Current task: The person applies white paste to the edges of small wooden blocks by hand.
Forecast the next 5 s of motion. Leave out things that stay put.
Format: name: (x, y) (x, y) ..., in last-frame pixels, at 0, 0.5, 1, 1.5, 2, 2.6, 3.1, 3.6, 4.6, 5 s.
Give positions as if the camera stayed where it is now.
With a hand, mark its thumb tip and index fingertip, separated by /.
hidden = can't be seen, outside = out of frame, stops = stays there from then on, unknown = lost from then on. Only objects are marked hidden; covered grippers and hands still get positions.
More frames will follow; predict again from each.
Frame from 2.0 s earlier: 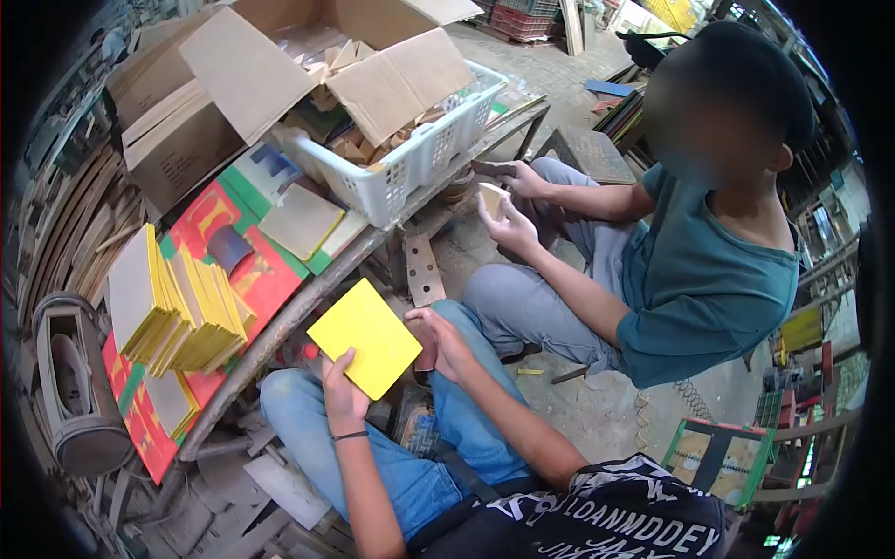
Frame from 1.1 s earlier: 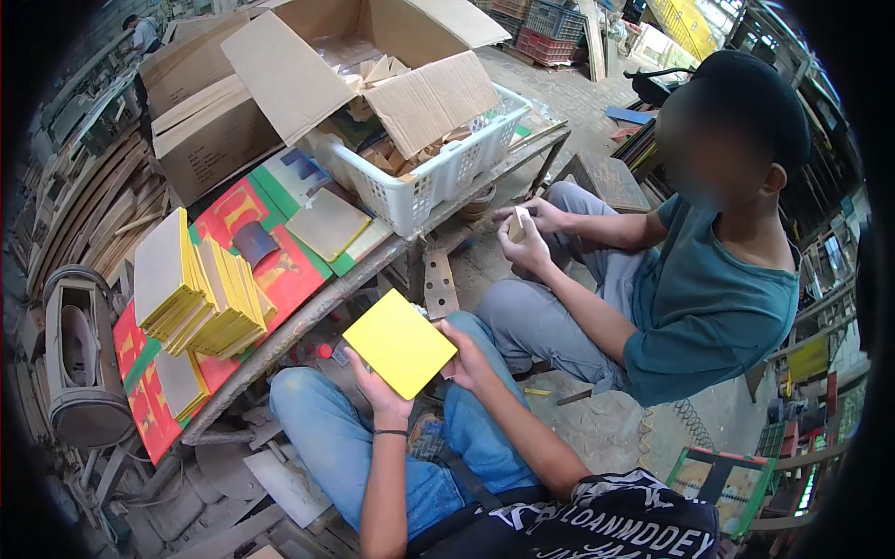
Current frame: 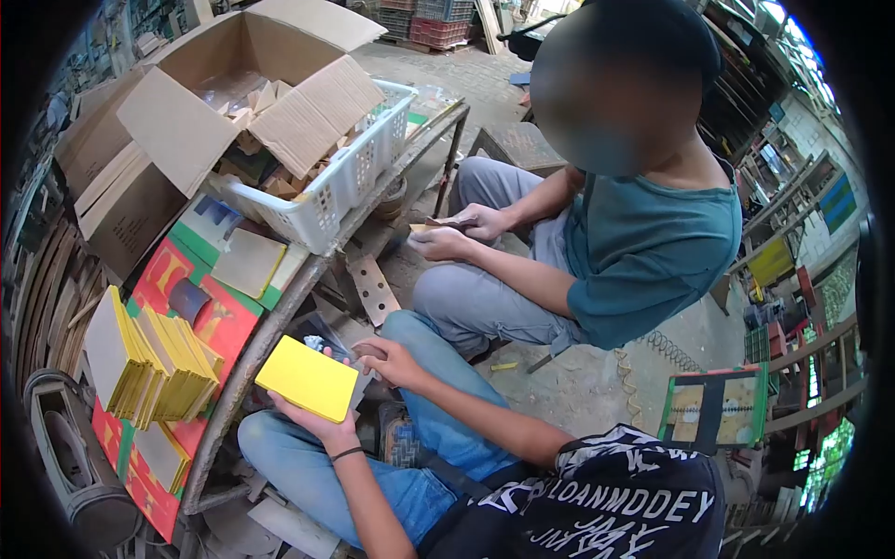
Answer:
yellow square wooden board: (306, 379) (304, 382) (323, 375) (358, 375) (366, 382) (362, 381) (362, 382) (361, 382) (363, 384) (352, 383)
folded brown sandpaper piece: (366, 354) (367, 355) (368, 362) (381, 337) (381, 333) (380, 335) (379, 335) (379, 335) (375, 343) (368, 364)
left hand: (269, 391)/(284, 352) (268, 389)/(283, 353) (294, 374)/(311, 347) (331, 359)/(357, 347) (342, 364)/(367, 355) (338, 364)/(364, 357) (340, 364)/(364, 357) (339, 364)/(364, 358) (342, 363)/(365, 355) (328, 365)/(355, 355)
right hand: (363, 359)/(353, 345) (360, 367)/(351, 349) (363, 368)/(354, 360) (372, 341)/(367, 333) (372, 337)/(368, 329) (372, 339)/(367, 332) (372, 340)/(368, 332) (371, 340)/(367, 332) (368, 349)/(362, 342) (361, 370)/(355, 362)

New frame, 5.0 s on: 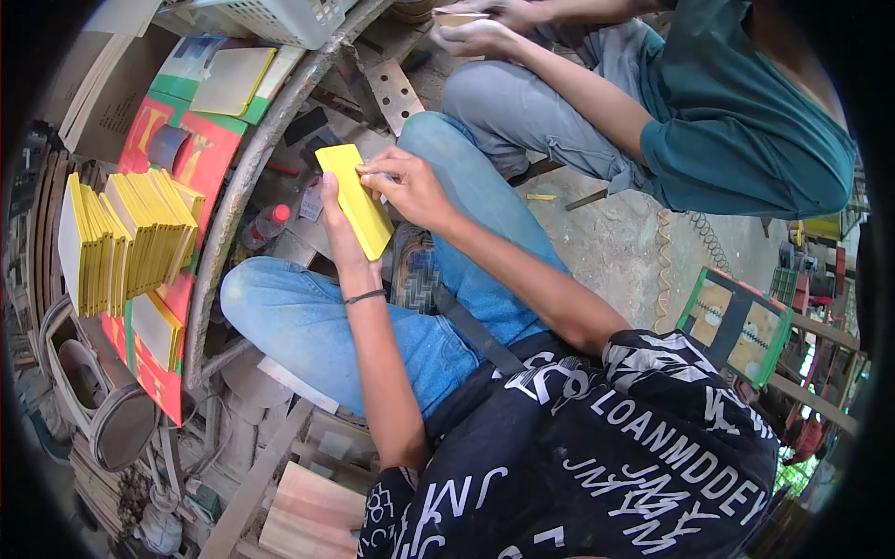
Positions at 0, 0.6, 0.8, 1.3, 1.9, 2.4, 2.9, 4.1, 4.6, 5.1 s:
yellow square wooden board: (354, 200) (311, 212) (311, 214) (308, 215) (310, 212) (313, 210) (318, 209) (333, 209) (330, 206) (311, 220)
folded brown sandpaper piece: (376, 173) (375, 313) (411, 241) (414, 213) (379, 200) (381, 200) (374, 208) (401, 165) (397, 173) (397, 178)
left hand: (321, 178)/(359, 163) (265, 206)/(299, 175) (256, 225)/(292, 172) (263, 228)/(291, 171) (276, 244)/(281, 179) (280, 239)/(288, 176) (291, 229)/(303, 178) (277, 222)/(320, 164) (277, 220)/(311, 165) (249, 253)/(282, 181)
right hand: (366, 182)/(359, 172) (387, 309)/(370, 301) (406, 260)/(392, 239) (408, 224)/(392, 212) (376, 207)/(362, 196) (377, 203)/(365, 196) (373, 214)/(359, 205) (393, 179)/(385, 164) (394, 180)/(383, 170) (391, 183)/(379, 168)

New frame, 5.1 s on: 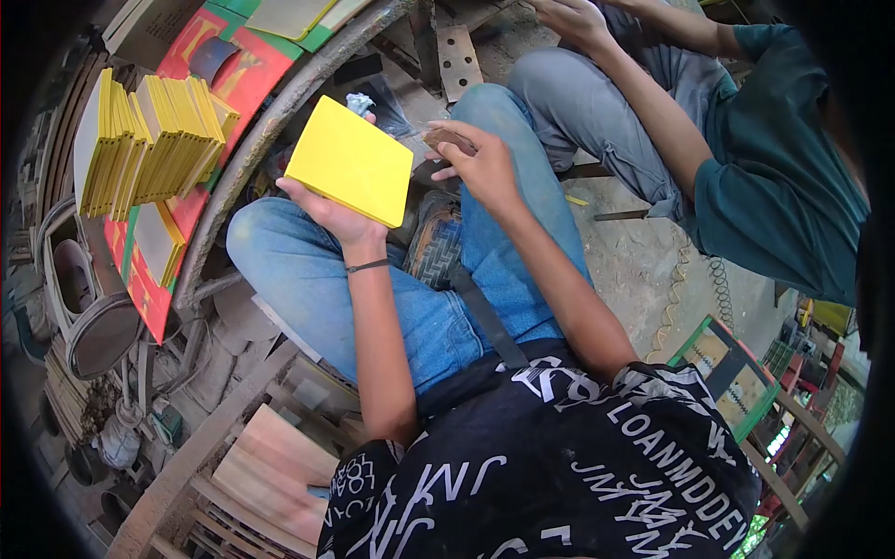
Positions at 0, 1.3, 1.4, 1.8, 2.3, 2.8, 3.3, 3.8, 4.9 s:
yellow square wooden board: (350, 161) (361, 160) (362, 159) (364, 160) (361, 160) (375, 165) (376, 167) (397, 213) (312, 151)
folded brown sandpaper piece: (447, 141) (426, 156) (425, 156) (419, 162) (399, 184) (378, 103) (471, 135) (470, 136) (392, 57)
left hand: (276, 179)/(329, 114) (301, 180)/(325, 113) (303, 179)/(325, 113) (309, 174)/(326, 113) (328, 172)/(333, 119) (305, 173)/(351, 115) (294, 178)/(342, 112) (304, 234)/(348, 179) (231, 165)/(298, 84)
right hand: (441, 145)/(431, 126) (421, 161)/(411, 149) (421, 163)/(412, 151) (415, 168)/(404, 156) (399, 189)/(387, 172) (407, 127)/(377, 102) (459, 139)/(456, 123) (456, 143)/(452, 119) (401, 66)/(388, 35)

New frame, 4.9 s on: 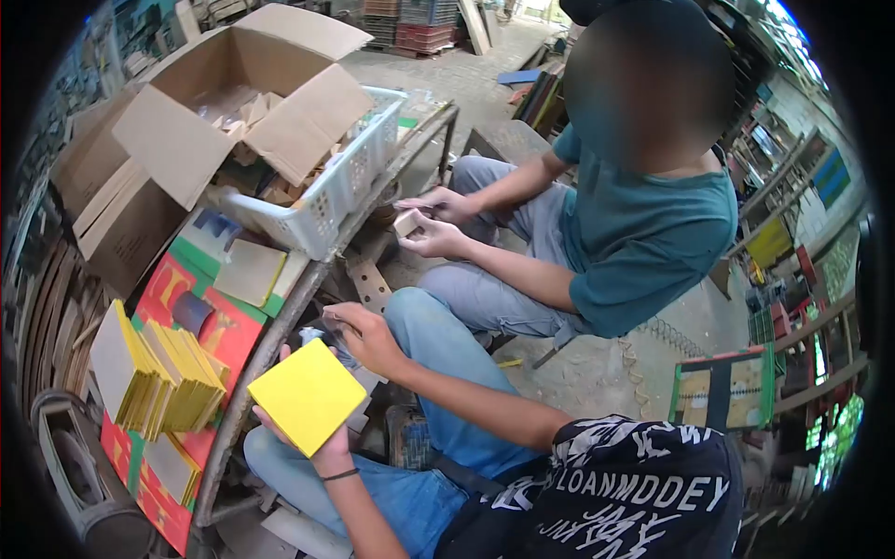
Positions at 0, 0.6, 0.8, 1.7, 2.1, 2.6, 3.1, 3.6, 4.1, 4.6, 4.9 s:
yellow square wooden board: (308, 397) (332, 402) (334, 399) (341, 400) (339, 404) (335, 402) (335, 400) (334, 403) (336, 402) (332, 408) (331, 409)
folded brown sandpaper piece: (336, 321) (341, 385) (337, 380) (329, 396) (330, 391) (331, 398) (333, 386) (330, 398) (331, 381) stops
left hand: (255, 409)/(285, 352) (289, 397)/(314, 362) (295, 392)/(315, 360) (305, 391)/(322, 363) (302, 398)/(319, 365) (304, 397)/(312, 365) (301, 402)/(310, 364) (299, 404)/(312, 366) (303, 401)/(314, 364) (297, 408)/(314, 368) (295, 410)/(309, 368)
right hand: (343, 326)/(329, 306) (341, 387)/(324, 370) (336, 382)/(321, 367) (341, 392)/(320, 383) (341, 396)/(322, 382) (340, 396)/(320, 382) (344, 389)/(326, 377) (344, 397)/(324, 384) (345, 390)/(327, 376) (343, 388)/(324, 374) (339, 385)/(322, 372)

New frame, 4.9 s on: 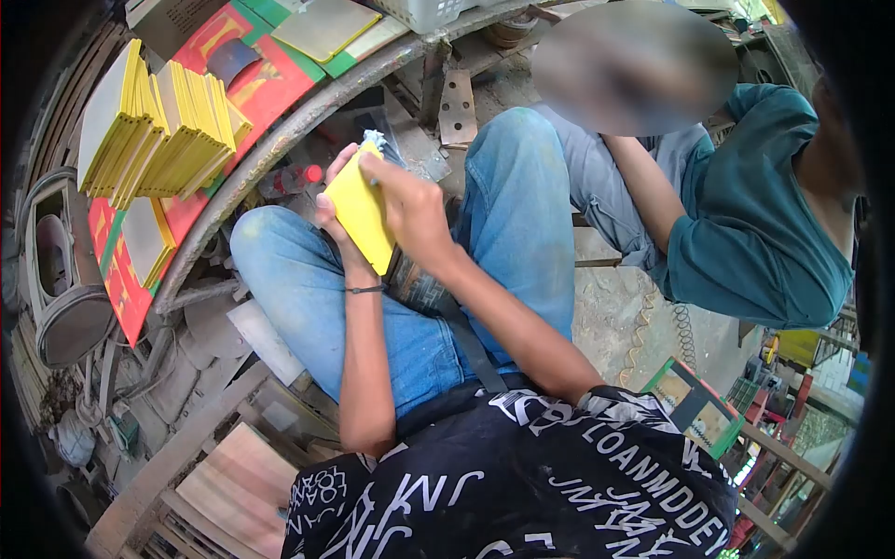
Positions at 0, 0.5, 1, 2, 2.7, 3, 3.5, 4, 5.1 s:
yellow square wooden board: (359, 207) (354, 205) (353, 207) (342, 206) (333, 209) (325, 211) (328, 217) (335, 225) (327, 228)
folded brown sandpaper piece: (371, 176) (353, 190) (345, 207) (336, 210) (339, 221) (334, 229) (342, 231) (344, 243) (348, 226)
left hand: (312, 194)/(354, 148) (304, 192)/(346, 146) (295, 196)/(341, 152) (297, 201)/(326, 153) (286, 205)/(312, 159) (271, 208)/(307, 161) (260, 213)/(314, 169) (267, 204)/(314, 171) (261, 212)/(304, 176)
right hand: (385, 180)/(370, 155) (377, 192)/(359, 166) (370, 205)/(348, 177) (365, 217)/(342, 185) (363, 234)/(342, 206) (356, 232)/(336, 206) (362, 241)/(345, 217) (372, 240)/(346, 219) (375, 236)/(347, 212)

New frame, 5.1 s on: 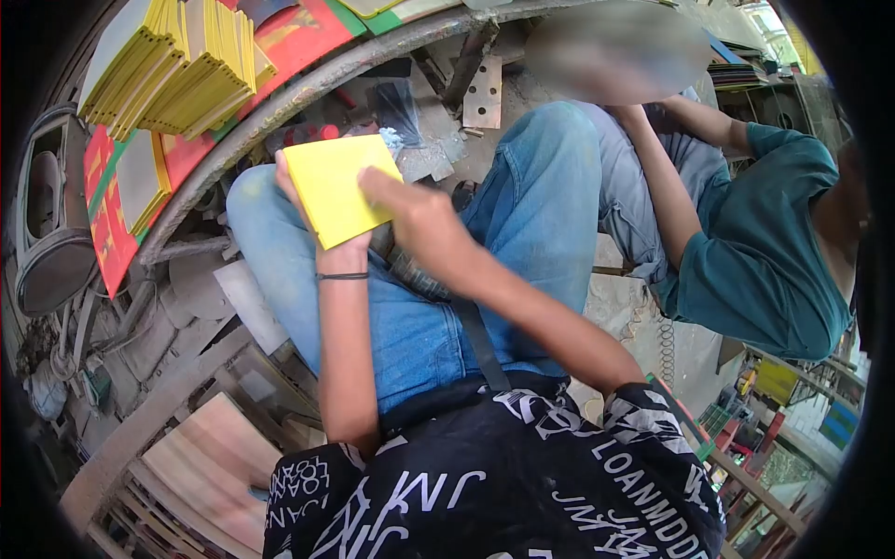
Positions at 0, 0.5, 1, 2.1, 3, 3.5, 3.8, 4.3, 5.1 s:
yellow square wooden board: (344, 189) (341, 189) (348, 186) (366, 186) (376, 179) (424, 184) (418, 175) (376, 185) (390, 142)
folded brown sandpaper piece: (369, 190) (362, 201) (361, 196) hidden (388, 187) (425, 159) (444, 144) (482, 119) (544, 179)
left hand: (275, 162)/(328, 130) (274, 161)/(327, 129) (280, 157)/(340, 130) (312, 162)/(362, 140) (324, 153)/(377, 129) (368, 151)/(435, 130) (360, 146)/(417, 120) (284, 176)/(367, 103) (313, 128)/(359, 95)
right hand: (396, 204)/(371, 174) (386, 195)/(377, 182) (381, 197)/(369, 169) (386, 185)/(370, 156) (403, 183)/(390, 168) (437, 179)/(429, 150) (438, 180)/(433, 158) (481, 140)/(463, 101) (579, 225)/(545, 215)

